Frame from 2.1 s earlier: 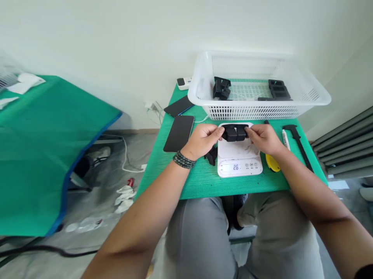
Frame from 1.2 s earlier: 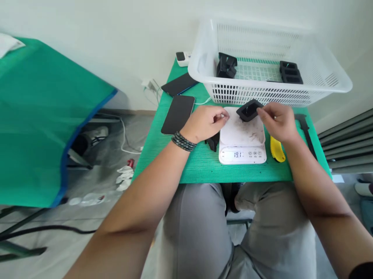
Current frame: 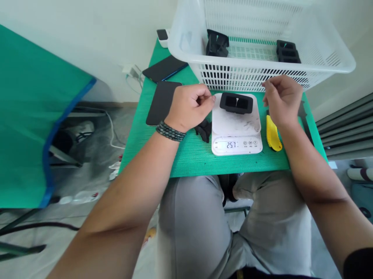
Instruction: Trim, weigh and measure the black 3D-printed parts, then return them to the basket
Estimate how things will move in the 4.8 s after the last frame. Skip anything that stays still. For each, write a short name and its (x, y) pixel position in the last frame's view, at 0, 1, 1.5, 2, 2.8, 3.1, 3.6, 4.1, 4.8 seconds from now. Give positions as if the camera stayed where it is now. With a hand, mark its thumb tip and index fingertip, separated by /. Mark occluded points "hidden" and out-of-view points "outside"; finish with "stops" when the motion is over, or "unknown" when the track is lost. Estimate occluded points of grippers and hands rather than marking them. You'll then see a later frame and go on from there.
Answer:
black 3D-printed part: (236, 103) (236, 103) (235, 104) (232, 93) (218, 209) (194, 212) (179, 214) (243, 142) (235, 133)
yellow and black utility knife: (273, 132) (273, 132) (273, 132) (279, 128) (302, 165) (356, 213) (347, 229) (332, 236) (281, 166)
left hand: (216, 97)/(205, 106) (224, 100)/(226, 93) (220, 113)/(228, 103) (224, 105)/(223, 100) (202, 211)/(210, 193) (182, 218)/(187, 201) (169, 221)/(175, 209) (229, 150)/(229, 146) (233, 146)/(230, 143)
right hand: (265, 79)/(261, 89) (262, 84)/(260, 92) (259, 87)/(259, 95) (270, 125)/(270, 119) (288, 147)/(286, 145) (306, 179)/(309, 168) (311, 185)/(299, 172) (290, 200)/(287, 174) (264, 175)/(260, 153)

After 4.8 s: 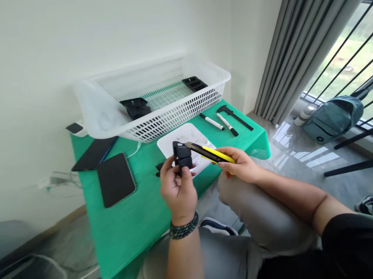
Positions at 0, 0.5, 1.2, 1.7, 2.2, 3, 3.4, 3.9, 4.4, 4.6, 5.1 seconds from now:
black 3D-printed part: (183, 157) (180, 162) (183, 163) (191, 165) (189, 166) (189, 173) (190, 172) (190, 173) (182, 173) (183, 175) (173, 181)
yellow and black utility knife: (211, 154) (214, 168) (216, 174) (219, 156) (219, 155) (223, 155) (218, 163) (217, 167) (214, 172) (216, 165) (217, 166)
left hand: (188, 165)/(189, 165) (189, 170)/(192, 167) (193, 174)/(188, 167) (195, 178)/(192, 171) (194, 180)/(192, 173) (188, 189)/(188, 181) (187, 188)/(184, 179) (190, 178)/(194, 174) (188, 176)/(193, 173) (187, 180)/(193, 178) (167, 185)/(181, 178)
right hand: (218, 166)/(213, 155) (224, 177)/(217, 165) (223, 181)/(217, 172) (223, 160)/(222, 156) (222, 158)/(223, 155) (225, 156)/(226, 153) (225, 167)/(222, 161) (223, 172)/(219, 166) (221, 177)/(217, 170) (222, 169)/(220, 163) (224, 170)/(220, 163)

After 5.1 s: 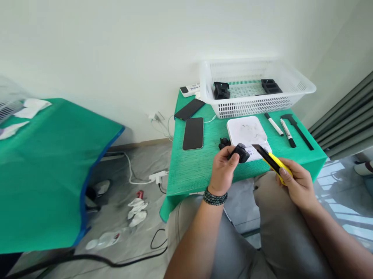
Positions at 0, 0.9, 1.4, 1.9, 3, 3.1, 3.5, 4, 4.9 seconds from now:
black 3D-printed part: (240, 153) (249, 154) (249, 155) (262, 159) (231, 142) (231, 142) (242, 154) (226, 147) (230, 143)
yellow and black utility knife: (272, 162) (268, 165) (272, 160) (280, 150) (262, 155) (260, 155) (262, 148) (264, 152) (259, 154)
left hand: (237, 154)/(241, 155) (250, 161)/(249, 157) (249, 162)/(249, 160) (258, 170)/(259, 166) (230, 148)/(234, 145) (230, 149)/(235, 146) (237, 159)/(243, 158) (227, 147)/(229, 150) (231, 147)/(235, 143)
right hand: (279, 168)/(273, 161) (275, 171)/(267, 167) (277, 162)/(272, 160) (277, 155)/(276, 152) (266, 161)/(261, 154) (264, 162)/(260, 155) (264, 153)/(262, 149) (267, 157)/(263, 149) (264, 159)/(259, 152)

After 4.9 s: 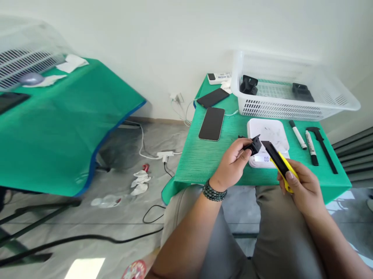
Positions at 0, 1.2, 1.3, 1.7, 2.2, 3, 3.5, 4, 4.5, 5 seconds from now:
black 3D-printed part: (253, 145) (274, 161) (273, 158) (258, 154) (256, 152) (249, 140) (260, 148) (278, 166) (250, 140) (251, 149)
yellow and black utility knife: (280, 164) (291, 153) (289, 157) (280, 159) (278, 161) (273, 168) (284, 160) (290, 161) (275, 164) (281, 159)
left hand: (254, 149)/(257, 146) (272, 176)/(276, 174) (274, 169)/(275, 169) (261, 154)/(260, 156) (256, 157)/(258, 160) (252, 150)/(254, 144) (253, 160)/(256, 155) (277, 178)/(275, 168) (251, 147)/(252, 147) (249, 154)/(249, 152)
right hand: (286, 172)/(281, 162) (281, 163)/(281, 153) (280, 165)/(281, 155) (275, 171)/(273, 159) (277, 168)/(274, 166) (276, 180)/(270, 168) (283, 162)/(279, 163) (287, 169)/(285, 159) (278, 176)/(275, 164) (283, 167)/(278, 160)

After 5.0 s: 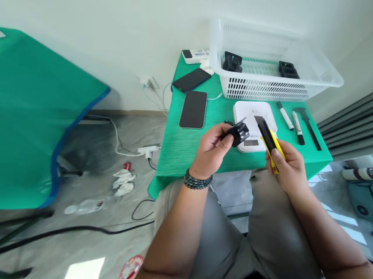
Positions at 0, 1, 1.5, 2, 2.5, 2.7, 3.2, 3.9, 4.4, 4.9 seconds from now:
black 3D-printed part: (238, 133) (253, 147) (267, 154) (237, 129) (235, 131) (229, 131) (243, 137) (248, 142) (245, 142) (242, 141)
yellow and black utility knife: (269, 142) (275, 141) (285, 137) (270, 145) (268, 141) (265, 143) (270, 140) (267, 141) (269, 141) (261, 148)
left hand: (235, 138)/(236, 137) (245, 166)/(250, 156) (278, 179)/(273, 158) (240, 133)/(239, 132) (228, 127)/(231, 130) (227, 126)/(226, 130) (240, 150)/(240, 139) (250, 143)/(245, 142) (244, 145)/(241, 148) (240, 146)/(236, 147)
right hand: (271, 149)/(267, 143) (276, 144)/(272, 144) (276, 148)/(279, 141) (274, 155)/(269, 146) (269, 149)/(266, 142) (266, 154)/(263, 145) (269, 147)/(263, 149) (264, 155)/(261, 156) (271, 146)/(269, 160) (265, 150)/(266, 163)

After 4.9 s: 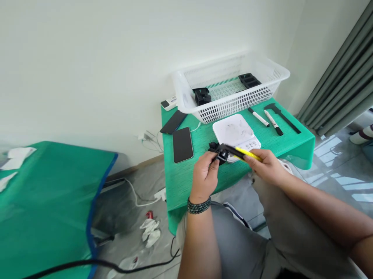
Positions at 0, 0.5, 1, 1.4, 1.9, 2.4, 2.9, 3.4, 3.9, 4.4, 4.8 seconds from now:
black 3D-printed part: (221, 155) (213, 156) (226, 154) (221, 157) (242, 156) (224, 153) (225, 153) (225, 158) (201, 153) (215, 151) (232, 149)
yellow and black utility knife: (240, 153) (243, 150) (245, 149) (248, 145) (250, 144) (242, 156) (243, 156) (248, 148) (259, 138) (261, 135) (261, 119)
left hand: (218, 161)/(221, 161) (197, 148)/(212, 148) (220, 161)/(226, 153) (208, 169)/(214, 157) (243, 165)/(245, 154) (224, 154)/(227, 159) (226, 156)/(228, 161) (225, 164)/(230, 164) (195, 157)/(202, 150) (213, 150)/(218, 152) (234, 153)/(234, 151)
right hand: (242, 155)/(251, 164) (243, 153)/(253, 164) (247, 153)/(255, 164) (248, 148)/(256, 160) (247, 152)/(250, 154) (246, 158)/(252, 168) (247, 153)/(257, 165) (251, 147)/(257, 163) (257, 137)/(262, 148) (256, 138)/(259, 141) (259, 129)/(260, 115)

